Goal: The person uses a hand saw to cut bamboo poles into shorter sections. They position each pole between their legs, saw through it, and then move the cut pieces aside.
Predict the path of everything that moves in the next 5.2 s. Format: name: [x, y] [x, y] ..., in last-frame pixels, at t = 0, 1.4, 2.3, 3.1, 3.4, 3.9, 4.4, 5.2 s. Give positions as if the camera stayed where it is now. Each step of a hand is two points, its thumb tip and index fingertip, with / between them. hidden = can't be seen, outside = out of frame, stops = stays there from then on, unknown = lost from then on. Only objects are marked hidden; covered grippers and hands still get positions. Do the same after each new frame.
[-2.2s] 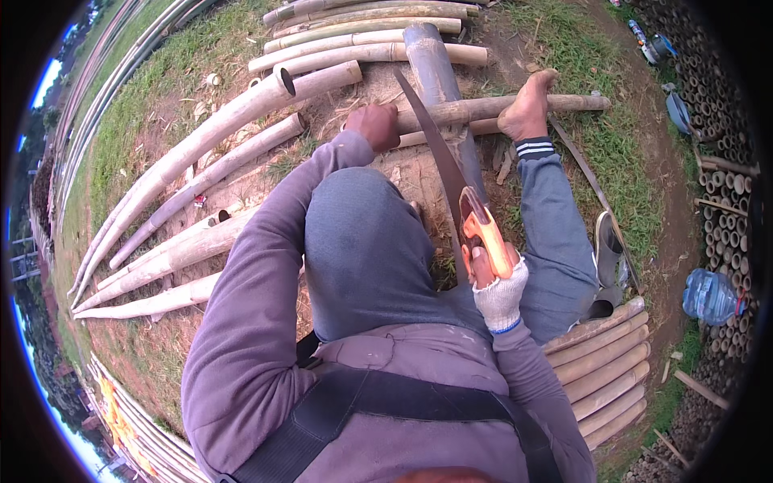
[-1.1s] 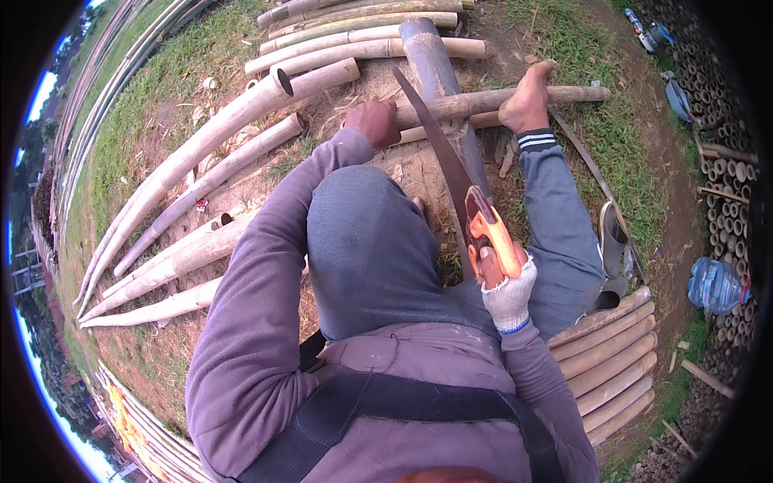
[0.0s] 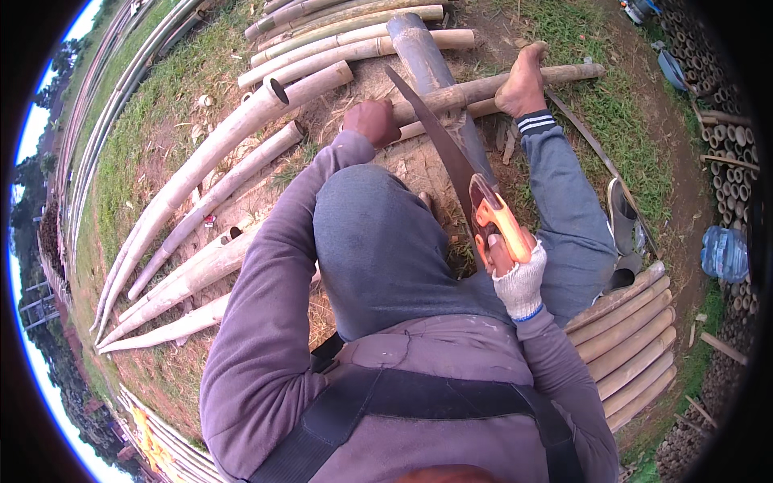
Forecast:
hand saw with orange handle: [464, 176] [437, 111] [477, 206] [430, 110] [471, 201] [476, 198] [468, 181] [417, 116]
left hand: [388, 125]/[383, 116] [399, 126]/[392, 116] [393, 130]/[386, 117] [396, 127]/[388, 116] [389, 133]/[381, 121] [395, 131]/[386, 119] [409, 130]/[404, 119] [408, 134]/[402, 122]
right hand: [494, 239]/[498, 235] [460, 160]/[472, 165] [497, 265]/[502, 266] [452, 155]/[462, 158] [492, 254]/[499, 251] [500, 266]/[505, 263] [510, 242]/[507, 231] [468, 176]/[473, 179]

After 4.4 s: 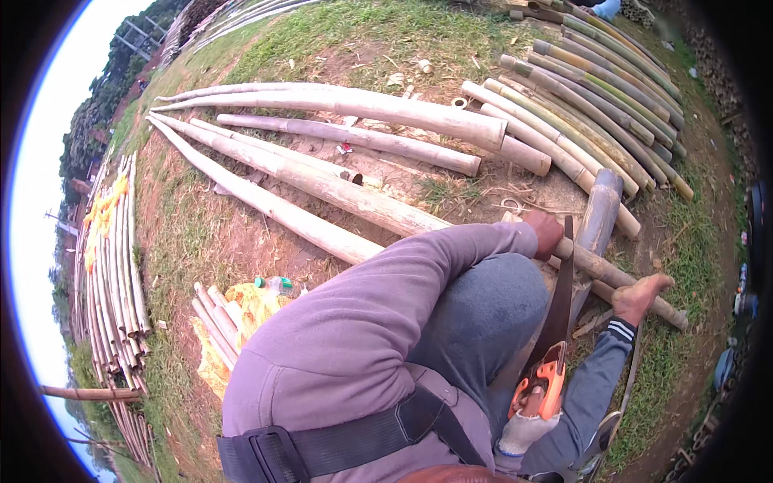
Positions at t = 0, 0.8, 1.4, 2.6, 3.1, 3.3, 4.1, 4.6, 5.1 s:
hand saw with orange handle: [556, 328] [565, 255] [547, 288] [524, 185] [519, 297] stops
thin brown bamboo pole: [610, 274] [613, 272] [626, 281] [626, 281] [626, 281] [626, 281] [637, 371] outside outside
short bamboo offcut: hidden hidden [533, 224] [220, 360] hidden hidden hidden hidden hidden
left hand: [542, 252]/[546, 241] [539, 254]/[542, 241] [532, 233]/[529, 211] [237, 357]/[228, 368] [307, 269]/[280, 244] [424, 335]/[405, 248] [495, 263]/[520, 204] [589, 335]/[622, 339] [572, 264]/[601, 247]
right hand: [539, 389]/[542, 380] [556, 323]/[555, 328] [533, 330]/[539, 333] [634, 269]/[663, 267] [536, 322]/[548, 316] [572, 299]/[584, 301] [645, 363]/[638, 357] outside outside

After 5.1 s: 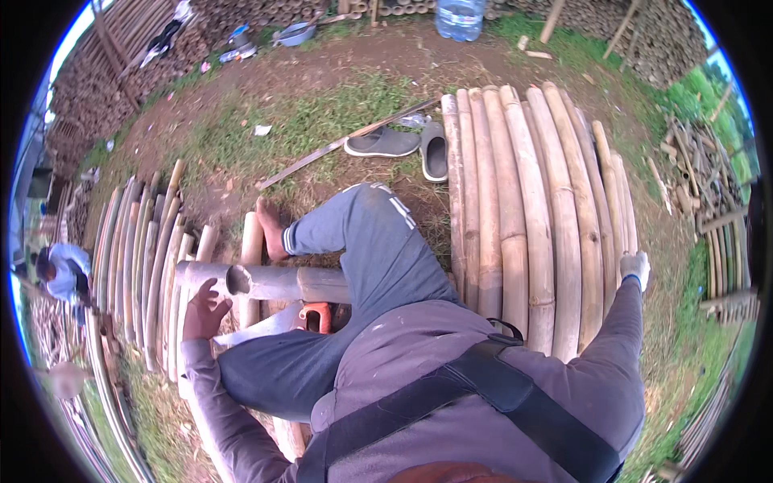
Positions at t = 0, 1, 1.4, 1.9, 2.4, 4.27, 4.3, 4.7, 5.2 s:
long greyish-purple bamboo pole: [251, 471] [251, 471] [250, 467] [256, 470] [227, 460] [101, 421] [109, 416] [166, 306] [225, 274]
left hand: [229, 304]/[212, 279] [260, 391]/[249, 394] [243, 397]/[228, 394] [259, 402]/[241, 401] [240, 318]/[219, 311] unknown
right hand: [628, 254]/[638, 255] [344, 197]/[347, 185] [345, 201]/[345, 187] [337, 205]/[334, 191] [215, 273]/[223, 273] [156, 341]/[135, 302] [139, 354]/[116, 307] [178, 223]/[186, 230] [232, 234]/[242, 246]

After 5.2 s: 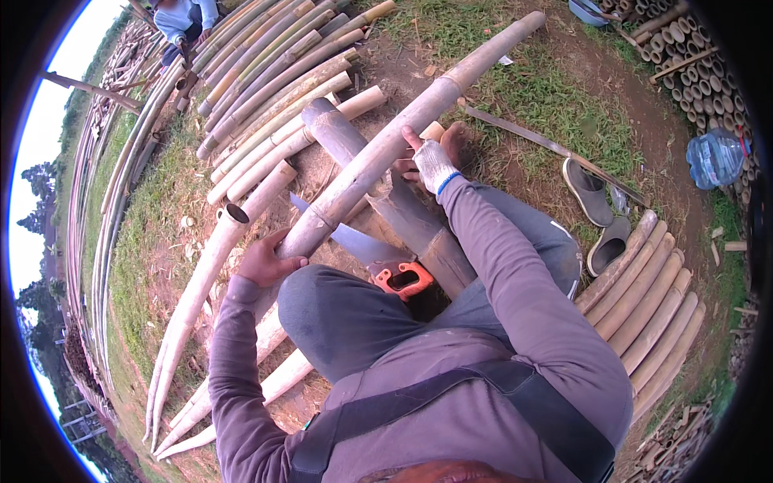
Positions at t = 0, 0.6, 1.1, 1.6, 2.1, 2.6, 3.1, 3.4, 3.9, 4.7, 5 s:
hand saw with orange handle: [370, 251] [370, 251] [370, 251] [370, 251] [370, 251] [370, 251] [370, 251] [369, 251] [391, 247] [499, 192] [491, 187]
long greyish-purple bamboo pole: [368, 167] [381, 174] [376, 175] [401, 146] [401, 145] [398, 156] [401, 158] [409, 146] [411, 147] [395, 157] [389, 161]
flat bamboo measuring strip: [558, 149] [555, 148] [561, 148] [525, 121] [513, 89] [474, 65] [458, 65] [461, 69] [476, 71] [465, 88] [454, 90]
left hand: [306, 264]/[292, 233] [312, 282]/[292, 244] [297, 292]/[273, 256] [341, 220]/[338, 179] [352, 207]/[352, 170] [415, 134]/[408, 115] [420, 128]/[410, 109] [420, 126]/[409, 108] [415, 130]/[405, 118] [414, 132]/[404, 116] [406, 132]/[399, 110]
right hand: [404, 129]/[400, 143] [525, 127]/[532, 127] [537, 137]/[542, 132] [503, 136]/[520, 128] [485, 108]/[507, 97] [441, 90]/[471, 80] [406, 290]/[392, 276] [401, 309]/[395, 302] [434, 305]/[400, 274] [542, 250]/[548, 219] [531, 244]/[538, 215]

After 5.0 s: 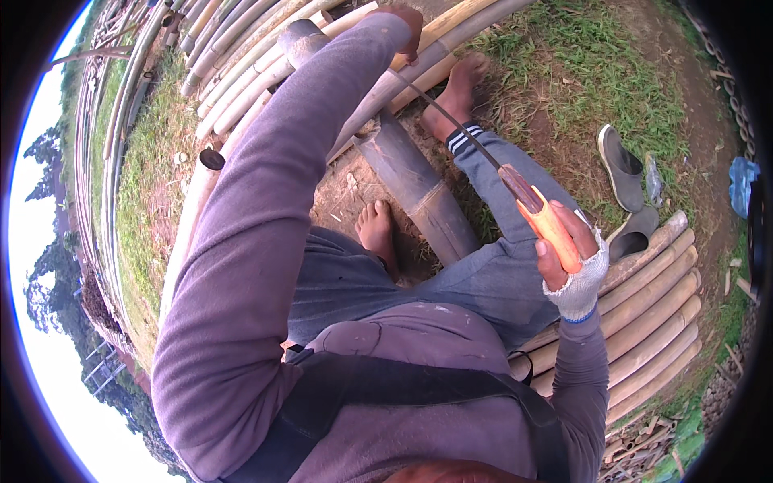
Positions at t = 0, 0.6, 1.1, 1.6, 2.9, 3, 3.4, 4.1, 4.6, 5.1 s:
hand saw with orange handle: [495, 164] [481, 145] [471, 130] [452, 121] [386, 159] [382, 158] [384, 167] [348, 126] [356, 117] [374, 140]
long greyish-purple bamboo pole: [384, 92] [389, 88] [393, 87] [492, 11] [284, 166] [283, 165] [294, 162] [295, 165] [299, 161] [300, 161]
flat bamboo measuring strip: [459, 16] [455, 22] [465, 15] [573, 14] [581, 93] stops
left hand: [407, 59]/[401, 32] [412, 58]/[406, 38] [418, 61]/[406, 41] [478, 56]/[456, 29] [266, 203]/[252, 172] [266, 198]/[253, 170] [273, 197]/[262, 172] [269, 209]/[256, 189] [274, 199]/[261, 184] [280, 200]/[263, 185]
right hand: [538, 242]/[555, 207] [523, 212]/[537, 179] [516, 194]/[526, 163] [494, 179]/[506, 150] [435, 221]/[442, 195] [432, 219]/[442, 200] [435, 230]/[445, 199] [382, 169]/[388, 145] [399, 168]/[407, 146] [416, 197]/[423, 172]

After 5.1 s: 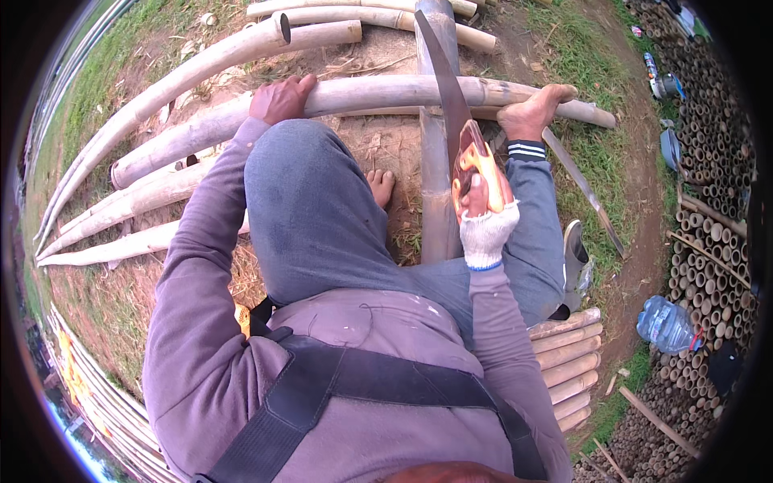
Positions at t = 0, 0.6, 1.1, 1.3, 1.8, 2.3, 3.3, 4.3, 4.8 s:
hand saw with orange handle: [458, 121] [454, 97] [459, 126] [460, 108] [444, 103] [460, 112] [451, 85] [456, 103] [466, 139]
left hand: [310, 112]/[308, 88] [307, 109]/[304, 88] [308, 119]/[305, 92] [310, 109]/[311, 85] [353, 125]/[359, 68] [389, 98]/[395, 81] [386, 97]/[395, 79] [390, 97]/[399, 80] [392, 100]/[399, 81]
right hand: [477, 179]/[483, 166] [474, 143]/[480, 134] [485, 194]/[489, 180] [485, 160]/[493, 152] [472, 158]/[475, 158] [482, 164]/[480, 173] [473, 125]/[476, 134] [479, 144]/[480, 154] [489, 201]/[486, 209]

